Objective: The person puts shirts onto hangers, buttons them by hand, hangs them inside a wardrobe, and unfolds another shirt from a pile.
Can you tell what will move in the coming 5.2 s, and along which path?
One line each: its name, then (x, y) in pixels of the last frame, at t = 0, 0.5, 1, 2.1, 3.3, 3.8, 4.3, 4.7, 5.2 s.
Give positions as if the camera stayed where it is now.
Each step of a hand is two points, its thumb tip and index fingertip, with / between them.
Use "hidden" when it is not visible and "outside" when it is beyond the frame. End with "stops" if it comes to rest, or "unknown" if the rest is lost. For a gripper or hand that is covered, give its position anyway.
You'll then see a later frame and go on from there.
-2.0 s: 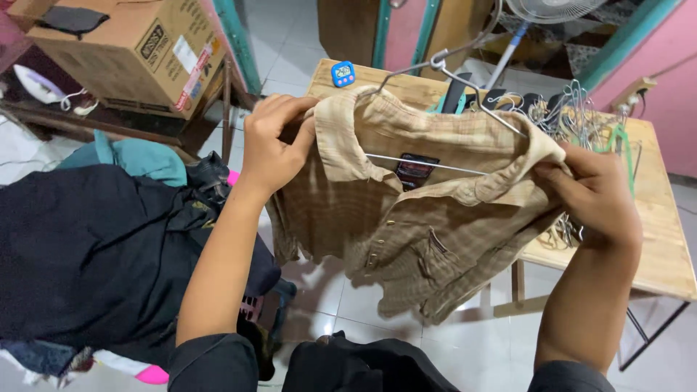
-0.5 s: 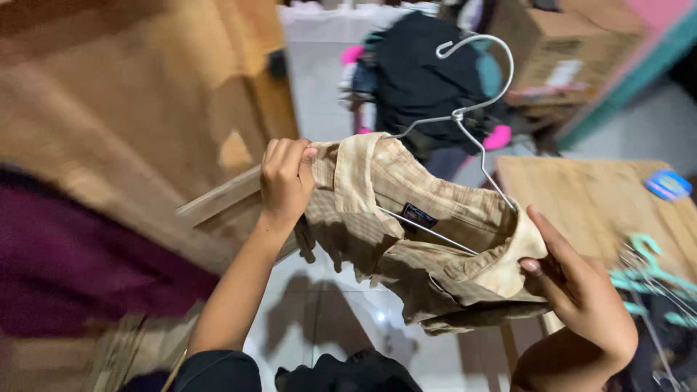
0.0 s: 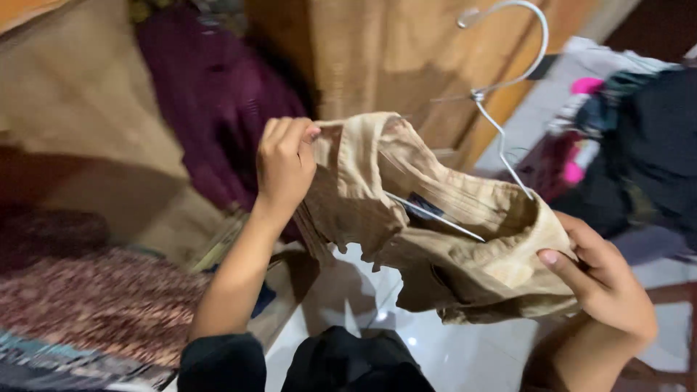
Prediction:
beige plaid shirt on a wire hanger: (425, 229) (184, 214) (165, 170) (226, 152) (245, 142) (242, 142) (288, 177) (292, 166) (241, 144)
left hand: (308, 132)/(311, 131) (163, 140)/(140, 115) (189, 105)/(177, 88) (194, 107)/(185, 101) (251, 89)/(235, 68) (269, 92)/(240, 76) (292, 115)/(282, 108) (284, 124)/(275, 120) (277, 109)/(278, 104)
right hand: (541, 258)/(534, 222) (335, 183)/(326, 160) (259, 130)/(253, 108) (263, 136)/(249, 121) (325, 199)/(316, 192) (299, 139)/(286, 127) (297, 104)/(283, 96) (308, 110)/(298, 89) (290, 128)/(296, 101)

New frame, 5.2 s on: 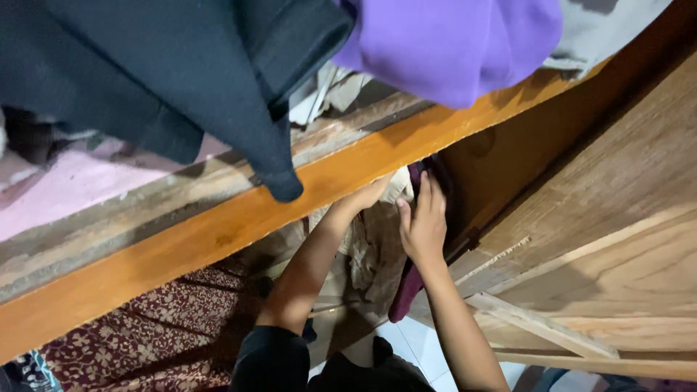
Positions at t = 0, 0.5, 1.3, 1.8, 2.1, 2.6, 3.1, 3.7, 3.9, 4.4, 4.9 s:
beige plaid shirt on a wire hanger: (370, 245) (402, 222) (402, 222) (402, 222) (402, 222) (402, 222) hidden hidden hidden hidden hidden
left hand: (391, 165)/(390, 154) (350, 210)/(335, 175) (346, 272)/(342, 234) (466, 365)/(489, 334) outside outside outside outside outside outside outside
right hand: (403, 200)/(427, 173) (403, 232)/(419, 198) (459, 337)/(477, 320) outside outside outside outside outside outside outside outside

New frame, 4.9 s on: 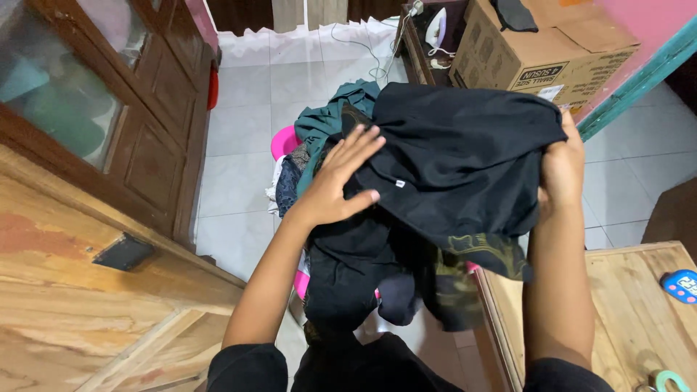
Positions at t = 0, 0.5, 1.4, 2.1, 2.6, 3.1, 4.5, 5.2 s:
black shirt with gold batik pattern: (452, 169) (405, 203) (519, 239) (690, 379) outside outside outside outside
left hand: (376, 195)/(380, 139) (391, 126)/(390, 118) (433, 192)/(429, 130) (452, 287)/(451, 249) (402, 220)/(400, 213) (505, 360)/(516, 305) (653, 342)/(675, 320) outside
right hand: (538, 125)/(538, 105) (481, 213)/(493, 132) (692, 205)/outside outside outside outside outside outside

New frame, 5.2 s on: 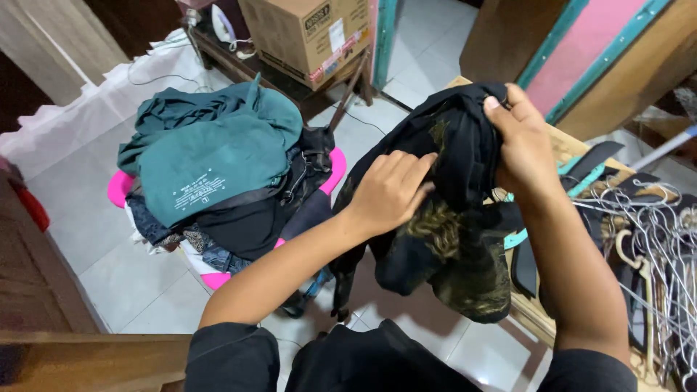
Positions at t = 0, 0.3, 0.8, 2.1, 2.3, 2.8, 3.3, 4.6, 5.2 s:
black shirt with gold batik pattern: (441, 201) (457, 193) (478, 201) (445, 209) (458, 213) (422, 214) (433, 215) (453, 289) (632, 356)
left hand: (433, 189)/(432, 158) (367, 179)/(375, 168) (308, 174)/(323, 162) (427, 193)/(442, 98) (449, 192)/(469, 143) (420, 114)/(444, 88) (339, 107)/(354, 91) (490, 212)/(506, 191) (454, 255)/(454, 215)
right hand: (492, 101)/(481, 94) (603, 83)/(605, 91) (684, 70)/outside (580, 92)/(585, 70) (552, 105)/(564, 73) (469, 214)/(490, 178) (564, 201)/(564, 197) (530, 242)/(524, 226) outside

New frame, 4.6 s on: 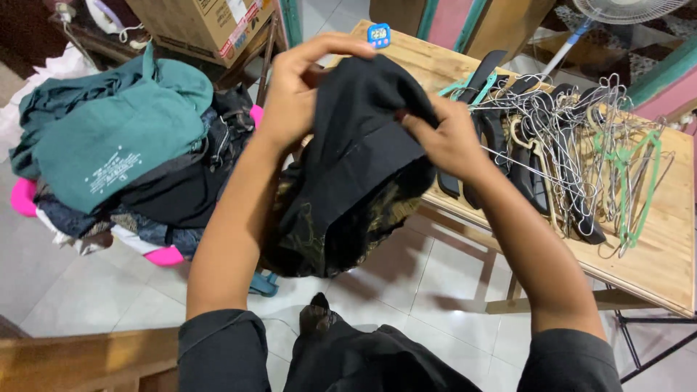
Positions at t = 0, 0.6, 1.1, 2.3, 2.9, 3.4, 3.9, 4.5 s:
black shirt with gold batik pattern: (354, 169) (501, 189) (536, 173) (502, 194) (406, 174) (459, 161) (459, 156) (427, 125)
left hand: (352, 80)/(359, 58) (366, 159)/(358, 124) (411, 64)/(419, 55) (403, 42)/(404, 41) (327, 92)/(328, 69) (296, 72)/(309, 53) (296, 45)/(319, 14) (243, 15)/outside
right hand: (409, 118)/(403, 107) (656, 59)/(648, 53) outside (692, 140)/(693, 151) (562, 141)/(560, 141) (558, 180)/(553, 151) (571, 158)/(575, 119) (571, 147)/(554, 116)

